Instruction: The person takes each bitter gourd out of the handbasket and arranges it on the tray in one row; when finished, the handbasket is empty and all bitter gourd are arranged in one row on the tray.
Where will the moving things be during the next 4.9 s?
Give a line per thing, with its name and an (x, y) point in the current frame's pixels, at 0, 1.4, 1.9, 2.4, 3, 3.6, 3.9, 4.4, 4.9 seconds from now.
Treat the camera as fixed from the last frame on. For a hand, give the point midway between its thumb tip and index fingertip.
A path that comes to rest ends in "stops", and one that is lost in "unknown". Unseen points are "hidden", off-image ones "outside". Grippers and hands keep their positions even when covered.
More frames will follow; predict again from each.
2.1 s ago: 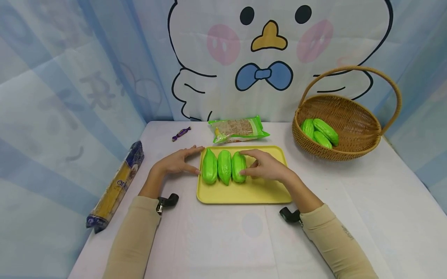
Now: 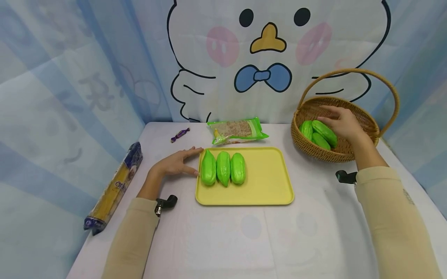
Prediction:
green bitter gourd: (325, 133) (323, 133) (323, 133) (324, 135) (326, 127) (320, 115) (308, 119) (279, 136) (267, 150)
right hand: (318, 112) (321, 129) (322, 131) (323, 132) (326, 121) (322, 112) (313, 117) (283, 135) (268, 147)

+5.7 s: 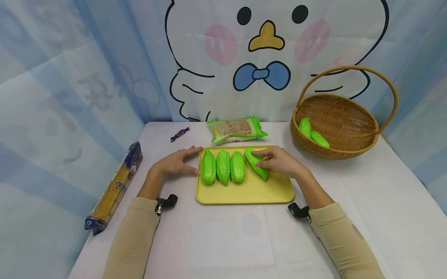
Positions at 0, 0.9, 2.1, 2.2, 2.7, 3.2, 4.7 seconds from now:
right hand: (254, 159) (254, 161) (254, 162) (254, 162) (256, 156) (274, 131) (310, 112)

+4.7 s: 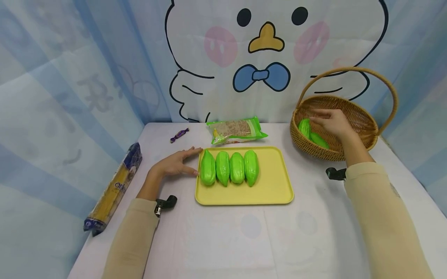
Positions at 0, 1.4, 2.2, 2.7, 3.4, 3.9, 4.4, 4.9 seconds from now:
green bitter gourd: (304, 129) (304, 130) (308, 129) (314, 120) (316, 111) (299, 126) (282, 139) (275, 150)
right hand: (310, 114) (301, 125) (306, 120) (311, 112) (317, 104) (299, 122) (282, 134) (272, 144)

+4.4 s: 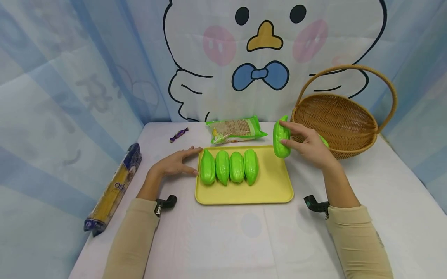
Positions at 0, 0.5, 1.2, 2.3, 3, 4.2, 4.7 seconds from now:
green bitter gourd: (281, 138) (274, 149) (269, 161) (267, 164) stops
right hand: (281, 132) (271, 143) (264, 155) (263, 156) (264, 158) (304, 119) (317, 113)

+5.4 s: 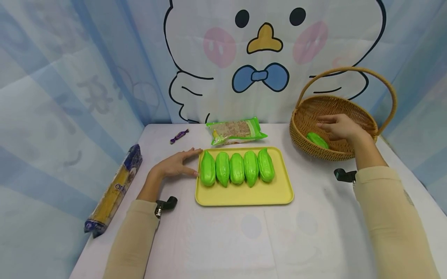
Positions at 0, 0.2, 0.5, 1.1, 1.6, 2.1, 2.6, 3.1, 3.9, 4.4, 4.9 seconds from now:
green bitter gourd: (318, 141) (318, 141) (318, 141) (318, 141) (319, 138) (320, 126) (314, 115) (296, 126) (282, 148) (280, 156) (281, 160)
right hand: (317, 120) (315, 126) (314, 130) (315, 133) (318, 128) (321, 115) (317, 106) (299, 117) (283, 140) (280, 148) (279, 151)

